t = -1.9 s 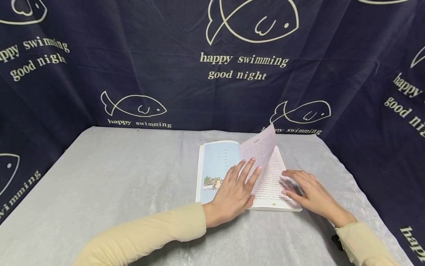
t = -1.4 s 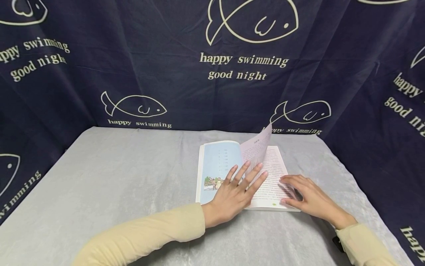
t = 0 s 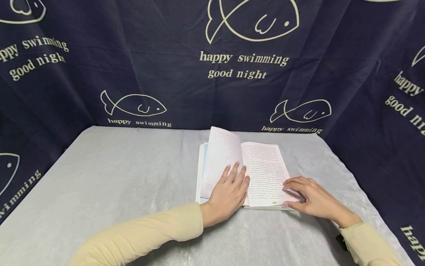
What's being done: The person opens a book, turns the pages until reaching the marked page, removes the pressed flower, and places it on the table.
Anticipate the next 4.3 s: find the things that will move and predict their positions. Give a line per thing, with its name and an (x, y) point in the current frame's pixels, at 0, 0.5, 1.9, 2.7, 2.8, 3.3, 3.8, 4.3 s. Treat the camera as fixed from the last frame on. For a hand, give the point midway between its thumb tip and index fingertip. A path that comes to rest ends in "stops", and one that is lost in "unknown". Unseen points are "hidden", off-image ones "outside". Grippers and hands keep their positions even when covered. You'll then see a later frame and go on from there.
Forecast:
left hand: (251, 186) (251, 188) (254, 193) (255, 197) (256, 197) (256, 196) (254, 193) (258, 186)
right hand: (289, 197) (291, 195) (291, 198) (293, 188) (293, 186) (292, 181) (294, 176) (295, 174)

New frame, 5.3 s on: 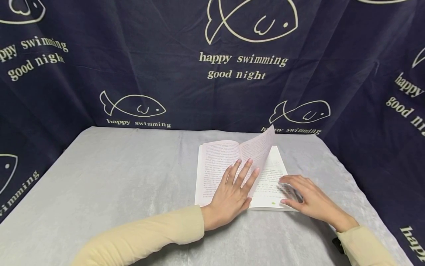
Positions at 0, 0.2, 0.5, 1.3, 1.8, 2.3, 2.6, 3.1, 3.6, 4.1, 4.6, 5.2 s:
left hand: (258, 186) (257, 186) (257, 185) (255, 191) (253, 192) (252, 194) (252, 195) (255, 198) (254, 196) (256, 191) (260, 187) (260, 186)
right hand: (286, 193) (285, 196) (285, 199) (287, 198) (291, 192) (293, 192) (293, 188) (293, 181) (293, 178) (293, 174) (293, 176) (290, 185)

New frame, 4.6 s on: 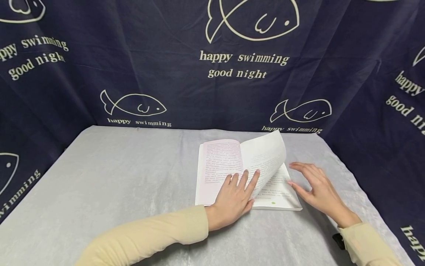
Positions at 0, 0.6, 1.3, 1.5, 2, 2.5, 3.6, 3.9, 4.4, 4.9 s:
left hand: (260, 186) (261, 185) (261, 187) (260, 186) (255, 188) (253, 191) (250, 193) (251, 193) (251, 194) (253, 196)
right hand: (294, 175) (290, 184) (287, 193) (287, 196) (287, 201) (289, 200) (291, 198) (292, 198) (290, 198) (291, 194)

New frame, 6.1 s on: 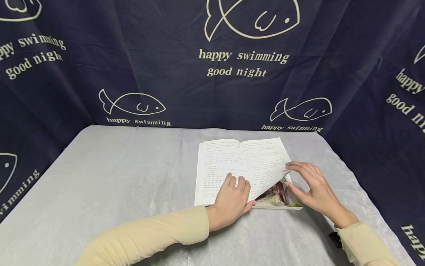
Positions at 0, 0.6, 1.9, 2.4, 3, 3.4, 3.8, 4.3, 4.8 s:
left hand: (254, 193) (262, 188) (257, 187) (255, 190) (252, 191) (251, 192) (250, 192) (253, 194) (256, 196)
right hand: (291, 176) (294, 174) (284, 194) (284, 199) (286, 199) (289, 196) (292, 194) (292, 189) (293, 185)

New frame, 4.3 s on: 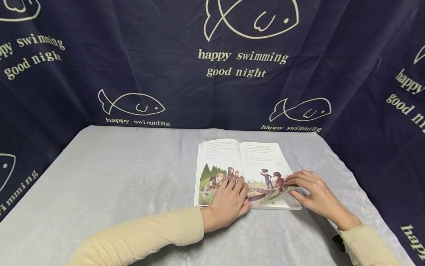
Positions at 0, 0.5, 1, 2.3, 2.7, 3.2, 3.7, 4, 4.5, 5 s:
left hand: (253, 194) (256, 196) (256, 194) (258, 184) (255, 181) (257, 184) (255, 184) (254, 187) (252, 190) (251, 190)
right hand: (291, 189) (292, 185) (291, 183) (288, 182) (286, 187) (284, 194) (285, 199) (286, 200) (287, 200) (291, 194)

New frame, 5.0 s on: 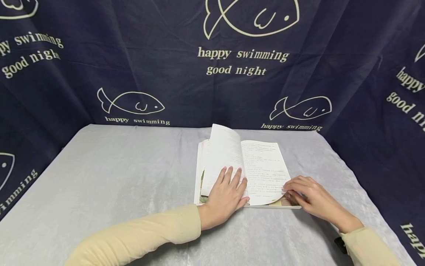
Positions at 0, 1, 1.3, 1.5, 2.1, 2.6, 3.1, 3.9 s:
left hand: (251, 189) (252, 192) (254, 193) (254, 194) (253, 192) (254, 190) (257, 186) (260, 186)
right hand: (291, 193) (294, 190) (293, 186) (293, 182) (294, 179) (296, 173) (293, 175) (285, 192)

